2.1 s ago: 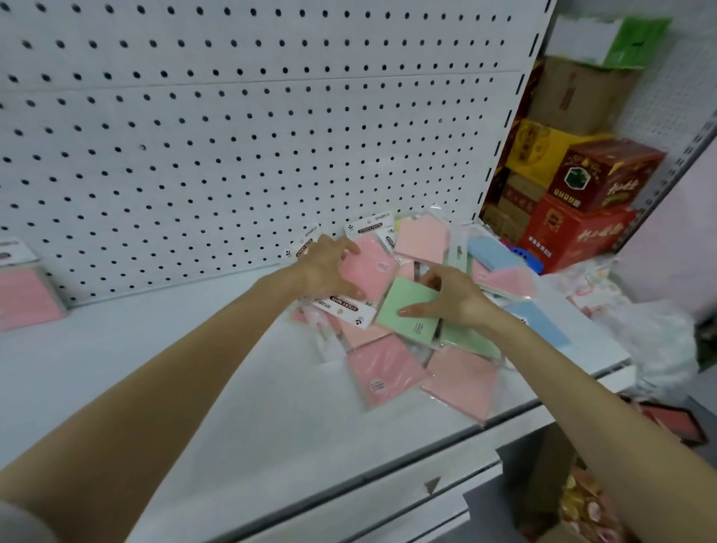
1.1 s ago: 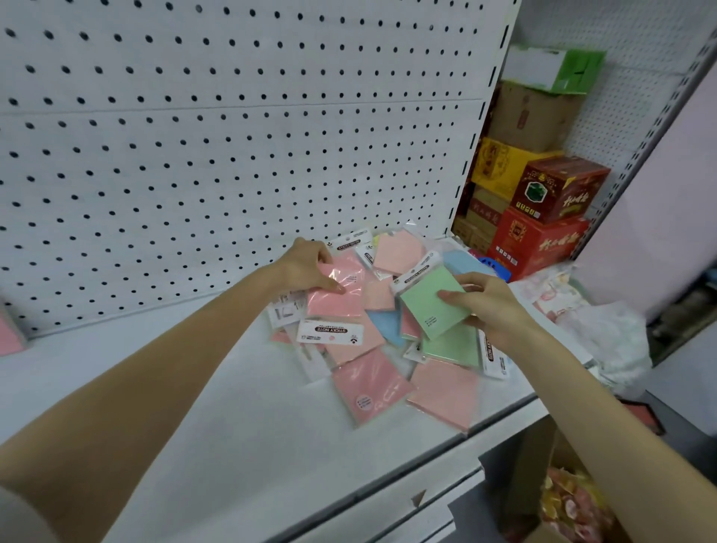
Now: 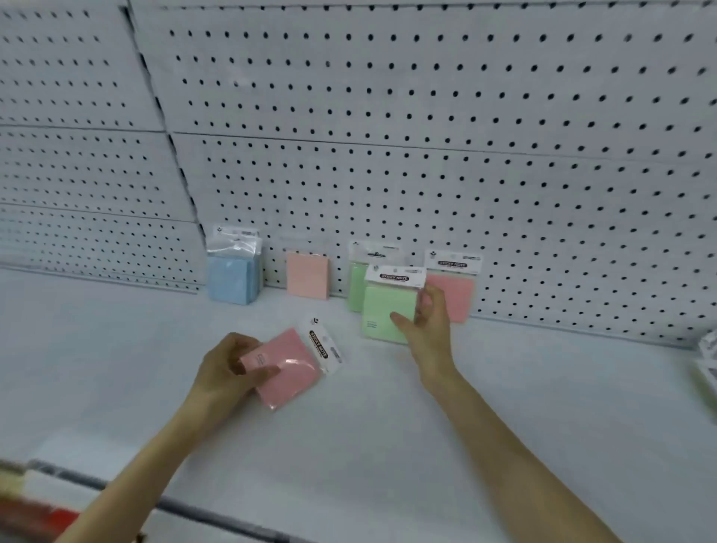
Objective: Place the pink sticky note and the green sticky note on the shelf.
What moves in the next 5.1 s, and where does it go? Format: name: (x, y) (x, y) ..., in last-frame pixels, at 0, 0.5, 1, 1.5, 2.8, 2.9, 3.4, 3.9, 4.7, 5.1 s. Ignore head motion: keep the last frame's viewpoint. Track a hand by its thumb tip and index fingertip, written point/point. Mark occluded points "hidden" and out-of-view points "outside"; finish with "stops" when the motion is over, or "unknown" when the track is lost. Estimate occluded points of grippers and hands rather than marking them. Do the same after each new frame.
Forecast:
pink sticky note pack: (289, 364) (263, 327) (266, 322) (379, 312) (451, 295) stops
green sticky note pack: (390, 307) (372, 288) (372, 288) (375, 283) stops
pale pink sticky note pack: outside outside outside outside outside outside outside outside outside (646, 386)
left hand: (279, 374)/(261, 356) (251, 337)/(233, 331) (247, 331)/(238, 326) (356, 317)/(349, 314) (371, 328)/(368, 308) (384, 327)/(376, 306) (666, 402)/(613, 357) outside outside (663, 386)/(640, 366)
right hand: (393, 318)/(411, 289) (374, 296)/(397, 262) (381, 293)/(406, 269) (389, 326)/(396, 315) (473, 311)/(501, 291) (496, 321)/(516, 295) outside outside outside outside

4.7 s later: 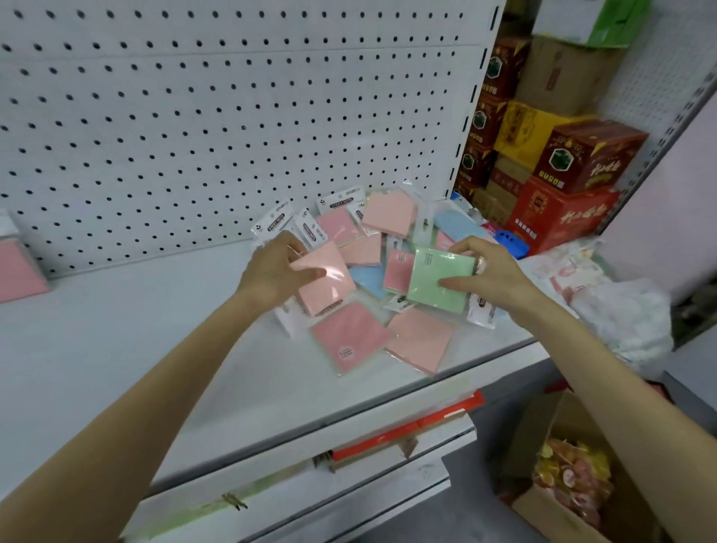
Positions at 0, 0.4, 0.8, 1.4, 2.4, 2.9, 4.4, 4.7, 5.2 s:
pale pink sticky note pack: (323, 279) (141, 287) outside outside outside outside outside outside outside
green sticky note pack: (441, 280) (231, 255) outside outside outside outside outside stops
left hand: (325, 268)/(303, 253) (129, 283)/(109, 273) outside outside outside outside outside outside outside
right hand: (439, 282)/(448, 257) (265, 260)/(261, 225) outside outside outside outside outside outside outside

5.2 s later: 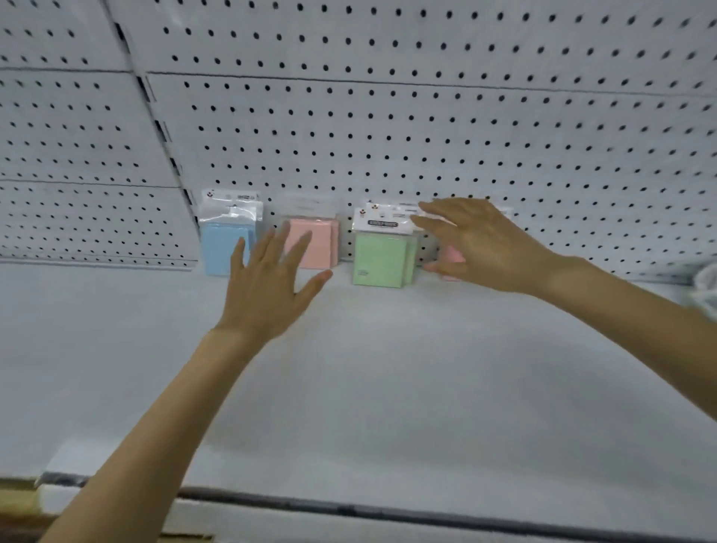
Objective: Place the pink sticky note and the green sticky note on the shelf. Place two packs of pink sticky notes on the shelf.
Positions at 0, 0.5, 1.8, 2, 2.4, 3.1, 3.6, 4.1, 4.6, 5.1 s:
pink sticky note pack: hidden outside outside outside outside (676, 405) (376, 329) (189, 309) (199, 309) (204, 312)
pale pink sticky note pack: hidden outside outside outside outside outside (508, 323) (297, 269) (307, 245) (312, 242)
left hand: (327, 271)/(305, 232) outside/(701, 242) outside outside outside (714, 426)/(708, 408) (379, 342)/(370, 331) (181, 320)/(171, 313) (185, 317)/(174, 311) (189, 320)/(180, 311)
right hand: (426, 265)/(417, 218) outside outside outside outside outside (513, 330)/(512, 320) (312, 281)/(312, 272) (322, 255)/(337, 232) (326, 254)/(353, 220)

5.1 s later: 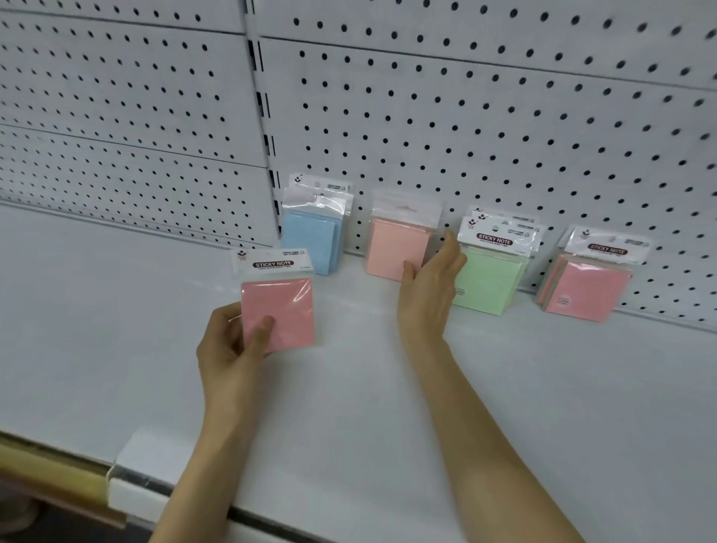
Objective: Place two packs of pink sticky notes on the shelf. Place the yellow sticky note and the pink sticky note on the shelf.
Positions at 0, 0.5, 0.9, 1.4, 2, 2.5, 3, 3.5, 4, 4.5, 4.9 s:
pink sticky note pack: (278, 309) (342, 302) (594, 328) (587, 300) (577, 288) stops
yellow sticky note pack: outside outside outside outside outside outside outside outside outside outside (611, 399)
pink sticky note pack: outside outside outside outside outside outside outside outside outside outside (660, 437)
left hand: (267, 319)/(261, 309) (327, 313)/(327, 305) (499, 311)/(506, 303) (508, 321)/(490, 298) (604, 333)/(572, 297) outside outside outside outside outside (642, 404)/(631, 390)
right hand: (412, 262)/(449, 228) (402, 289)/(393, 288) (608, 347)/(612, 334) (602, 315)/(615, 312) outside outside outside outside outside outside (676, 428)/(701, 383)

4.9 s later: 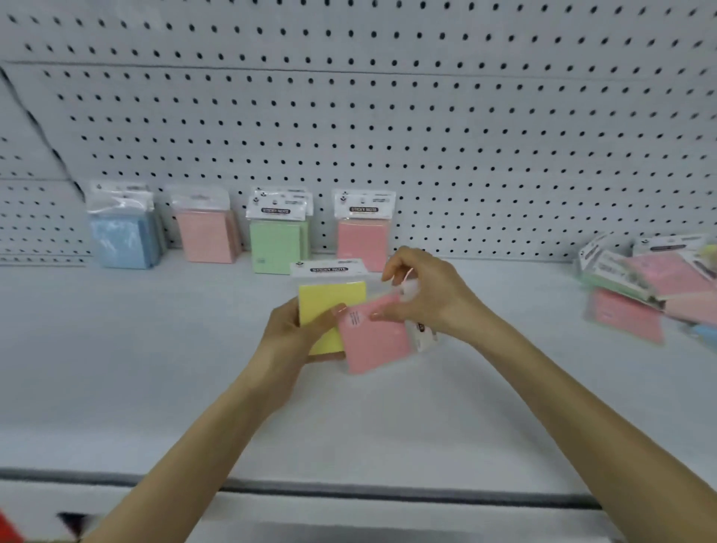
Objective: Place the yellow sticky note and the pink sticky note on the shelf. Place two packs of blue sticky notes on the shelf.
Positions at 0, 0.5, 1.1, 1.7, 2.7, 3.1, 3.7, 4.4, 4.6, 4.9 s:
yellow sticky note pack: (329, 310) (255, 273) (276, 267) (283, 271) (426, 241) (439, 237) stops
pink sticky note pack: (376, 333) (313, 282) (369, 250) stops
blue sticky note pack: (705, 334) (705, 334) (705, 334) (705, 334) (705, 334) (705, 334) (705, 334) (705, 334) (705, 334) outside
left hand: (341, 307)/(347, 301) (269, 271)/(275, 266) (281, 267)/(262, 233) (284, 269)/(267, 235) (353, 273)/(361, 262) (352, 270)/(359, 259) (360, 272)/(364, 255) (655, 303)/(632, 286) outside outside
right hand: (371, 320)/(386, 283) (319, 284)/(323, 285) (375, 241)/(389, 217) (375, 242)/(403, 213) (437, 250)/(452, 214) (449, 247)/(465, 237) (455, 243)/(477, 235) outside outside outside

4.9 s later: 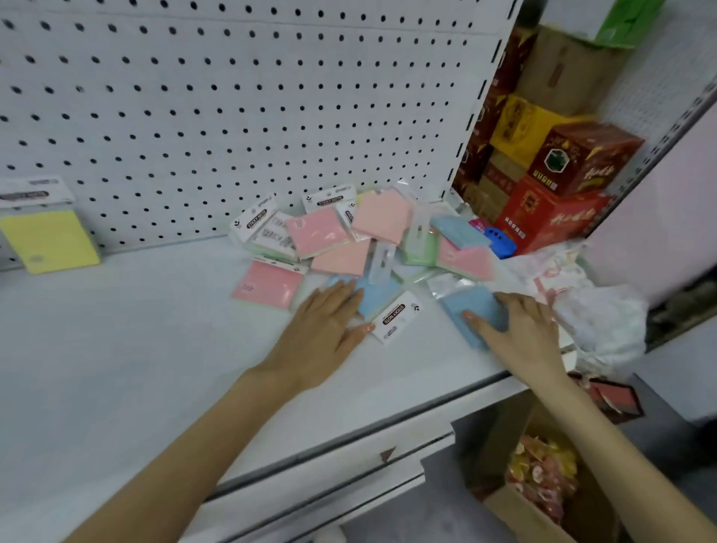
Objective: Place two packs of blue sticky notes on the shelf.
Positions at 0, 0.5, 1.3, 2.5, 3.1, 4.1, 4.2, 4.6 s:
blue sticky note pack: (378, 297) (367, 347) (337, 348) outside outside outside outside outside
blue sticky note pack: (474, 312) (479, 341) (420, 327) outside outside outside outside outside
left hand: (372, 327)/(362, 286) (368, 373)/(358, 354) (345, 363)/(306, 327) outside outside outside outside outside
right hand: (467, 315)/(497, 293) (462, 339)/(490, 306) (427, 320)/(424, 308) outside outside outside outside outside

